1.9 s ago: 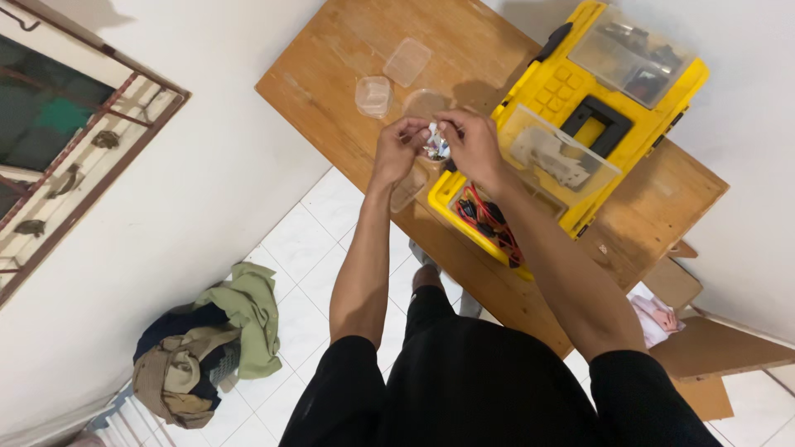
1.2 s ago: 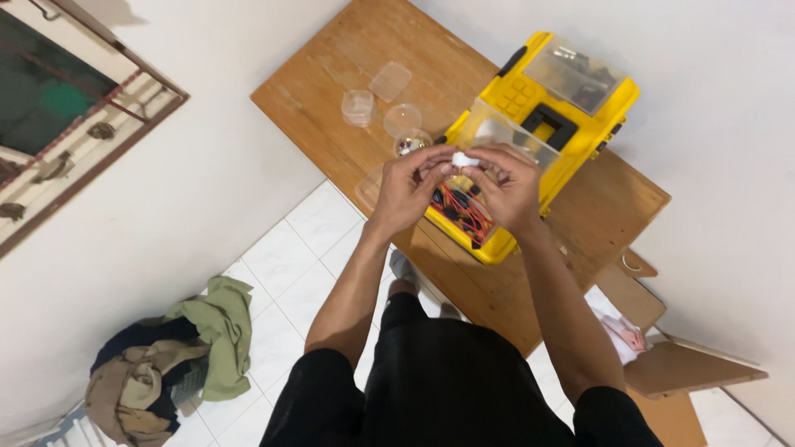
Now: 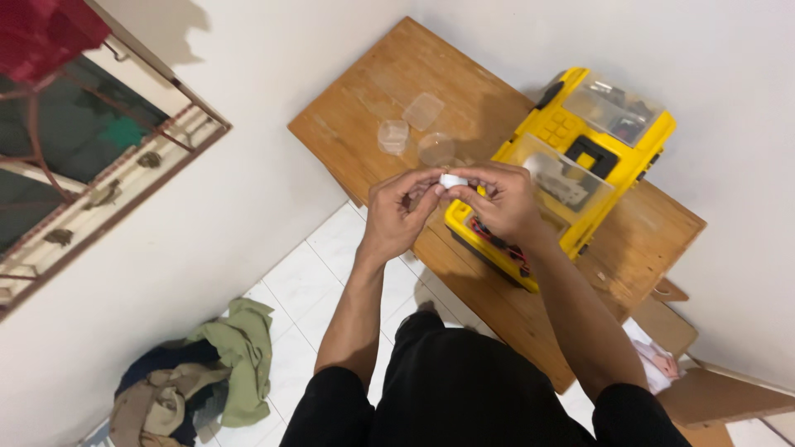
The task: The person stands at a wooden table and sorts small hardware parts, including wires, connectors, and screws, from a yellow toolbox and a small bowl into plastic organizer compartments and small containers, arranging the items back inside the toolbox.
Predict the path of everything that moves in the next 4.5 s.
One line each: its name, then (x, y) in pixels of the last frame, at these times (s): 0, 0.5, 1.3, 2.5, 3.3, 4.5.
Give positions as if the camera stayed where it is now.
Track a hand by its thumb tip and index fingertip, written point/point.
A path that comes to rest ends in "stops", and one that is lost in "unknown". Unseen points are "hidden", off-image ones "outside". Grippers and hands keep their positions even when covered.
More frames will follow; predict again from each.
small white plastic connector: (452, 181) (414, 147) (416, 123) (470, 195) (477, 204) (609, 223)
left hand: (440, 189)/(442, 172) (402, 154)/(403, 134) (401, 127)/(395, 112) (453, 206)/(457, 191) (460, 221)/(467, 208) (540, 219)/(546, 214)
right hand: (456, 191)/(453, 174) (409, 155)/(414, 136) (415, 134)/(429, 117) (471, 201)/(464, 187) (479, 213)/(468, 198) (602, 231)/(615, 219)

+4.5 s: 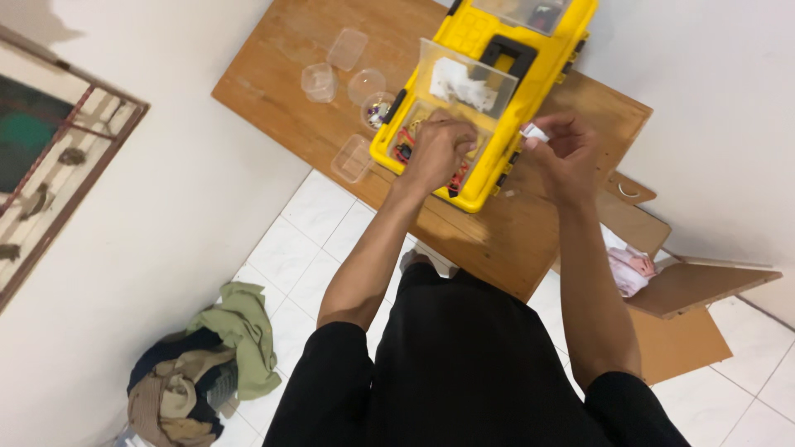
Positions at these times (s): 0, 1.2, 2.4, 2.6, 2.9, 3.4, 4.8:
small white plastic connector: (533, 132) (469, 127) (447, 128) stops
small black connector half: hidden (428, 106) (396, 119) (395, 119) (405, 126) (428, 128) (426, 128)
small black connector half: hidden (433, 103) (399, 113) (398, 114) (411, 119) (435, 125) (435, 126)
left hand: (471, 145)/(475, 137) (431, 109)/(426, 103) (396, 125)/(392, 102) (395, 127)/(390, 104) (409, 133)/(400, 112) (430, 137)/(427, 117) (427, 137)/(429, 118)
right hand: (529, 142)/(539, 126) (476, 134)/(475, 119) (452, 134)/(453, 123) (458, 132)/(445, 122) (445, 126)/(443, 110) (440, 128)/(434, 116) (442, 121)/(437, 114)

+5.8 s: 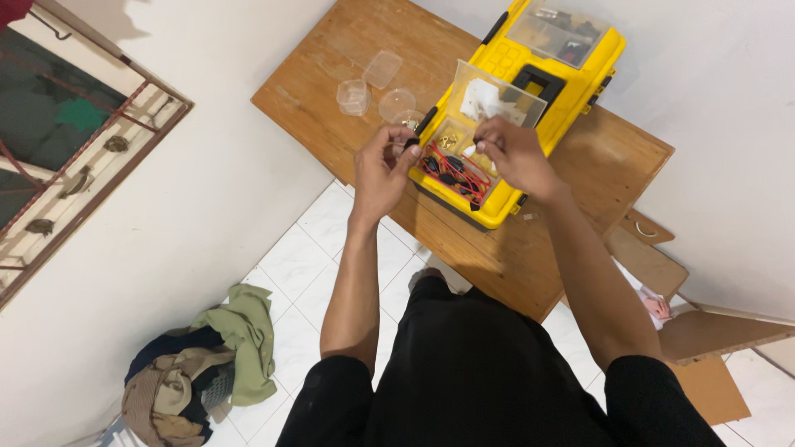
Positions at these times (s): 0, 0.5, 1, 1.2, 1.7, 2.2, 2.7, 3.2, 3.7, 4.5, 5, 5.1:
small black connector half: (411, 143) (427, 154) (452, 138) (455, 140) (461, 144) (455, 146) (455, 146) (455, 146) (455, 146) (455, 146) hidden hidden
small black connector half: (478, 140) (494, 151) (498, 159) (488, 156) (481, 161) hidden hidden hidden (481, 177) (481, 177) hidden hidden
off-white translucent connector: hidden hidden hidden hidden hidden hidden hidden hidden hidden (384, 95) (348, 82) (348, 88)
left hand: (418, 148)/(412, 135) (432, 158)/(428, 144) (454, 145)/(449, 132) (470, 137)/(468, 124) (457, 135)/(463, 131) (442, 147)/(459, 136) (342, 162)/(346, 154) (381, 135)/(387, 129) (405, 141)/(409, 138) (380, 95)/(375, 97) (347, 85)/(334, 74) (347, 95)/(334, 79)
right hand: (481, 147)/(482, 138) (497, 162)/(503, 158) (498, 166)/(502, 150) (491, 167)/(497, 149) (494, 165)/(495, 157) (496, 161)/(486, 156) (430, 134)/(420, 132) (402, 110)/(401, 108) (416, 105)/(415, 104) (393, 91)/(396, 90) (366, 85)/(361, 74) (369, 94)/(361, 78)

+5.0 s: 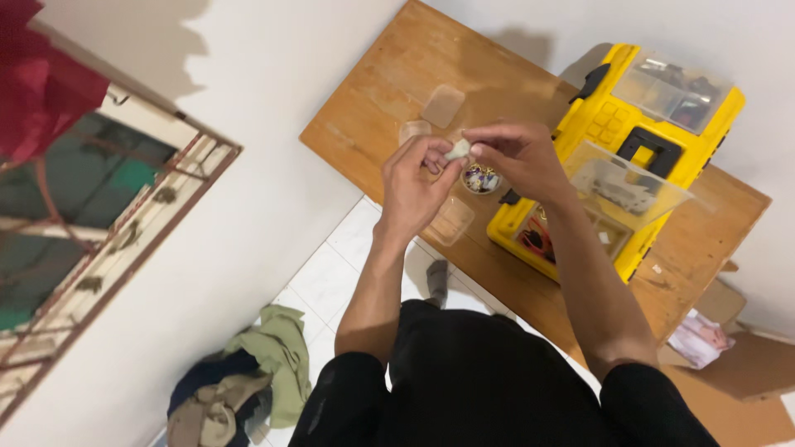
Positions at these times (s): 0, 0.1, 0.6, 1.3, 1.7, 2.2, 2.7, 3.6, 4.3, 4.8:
off-white translucent connector: (458, 150) (466, 164) (506, 234) (529, 262) (536, 269) (547, 266) (537, 265) (528, 270) (533, 267) (525, 268)
left hand: (464, 159)/(450, 147) (472, 177)/(458, 160) (499, 245)/(502, 229) (520, 272)/(517, 249) (527, 277)/(526, 254) (534, 272)/(537, 253) (521, 262)/(524, 252) (511, 265)/(526, 246) (521, 271)/(527, 255) (511, 268)/(523, 264)
right hand: (474, 150)/(467, 136) (484, 165)/(474, 146) (520, 230)/(510, 219) (535, 265)/(532, 255) (545, 261)/(541, 260) (552, 269)/(551, 256) (543, 266)/(548, 257) (540, 257)/(530, 248) (541, 260)/(537, 251) (529, 264)/(520, 255)

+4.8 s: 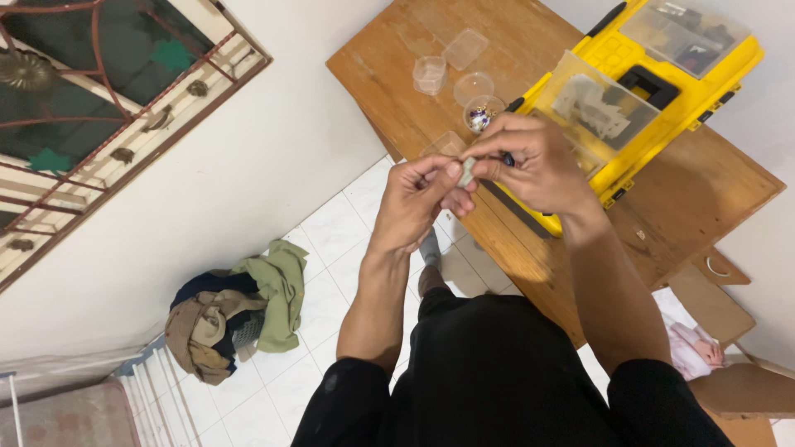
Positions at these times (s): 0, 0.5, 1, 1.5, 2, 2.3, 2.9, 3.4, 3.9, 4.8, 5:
off-white translucent connector: (467, 171) (471, 167) (463, 164) (452, 166) (469, 155) (477, 148) (483, 140) (500, 136) (507, 140) (503, 147) (508, 141)
left hand: (453, 166)/(467, 170) (460, 170)/(468, 165) (457, 167)/(465, 153) (444, 166)/(460, 153) (447, 151)/(467, 152) (455, 144)/(475, 148) (463, 150)/(473, 157) (485, 156)/(493, 136) (486, 154)/(506, 148) (490, 140)/(504, 150) (492, 134)/(505, 141)
right hand: (471, 168)/(465, 156) (474, 159)/(466, 154) (477, 156)/(460, 150) (477, 164)/(454, 154) (483, 155)/(467, 139) (491, 151)/(480, 135) (496, 174)/(492, 154) (509, 160)/(508, 148) (542, 167)/(527, 150) (544, 151)/(524, 152) (527, 161)/(525, 149)

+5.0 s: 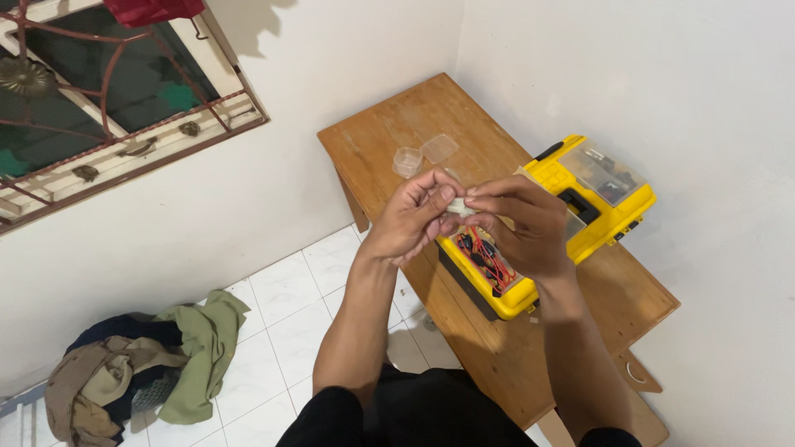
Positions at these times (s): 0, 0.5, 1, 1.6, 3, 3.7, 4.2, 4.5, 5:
off-white translucent connector: (458, 207) (455, 194) (471, 215) (499, 233) (457, 239) stops
left hand: (447, 189)/(457, 197) (448, 183)/(452, 191) (468, 216)/(465, 208) (494, 225)/(498, 222) (437, 180)/(440, 171) (369, 188)/(372, 190) (402, 197)/(408, 197) (408, 209)/(421, 205) (403, 193)/(414, 189)
right hand: (471, 212)/(470, 200) (463, 201)/(464, 192) (506, 218)/(505, 212) (514, 233)/(513, 227) (489, 237)/(494, 232) (475, 249)/(472, 248) (373, 226)/(376, 228) (388, 215)/(394, 214) (391, 208)/(399, 210)

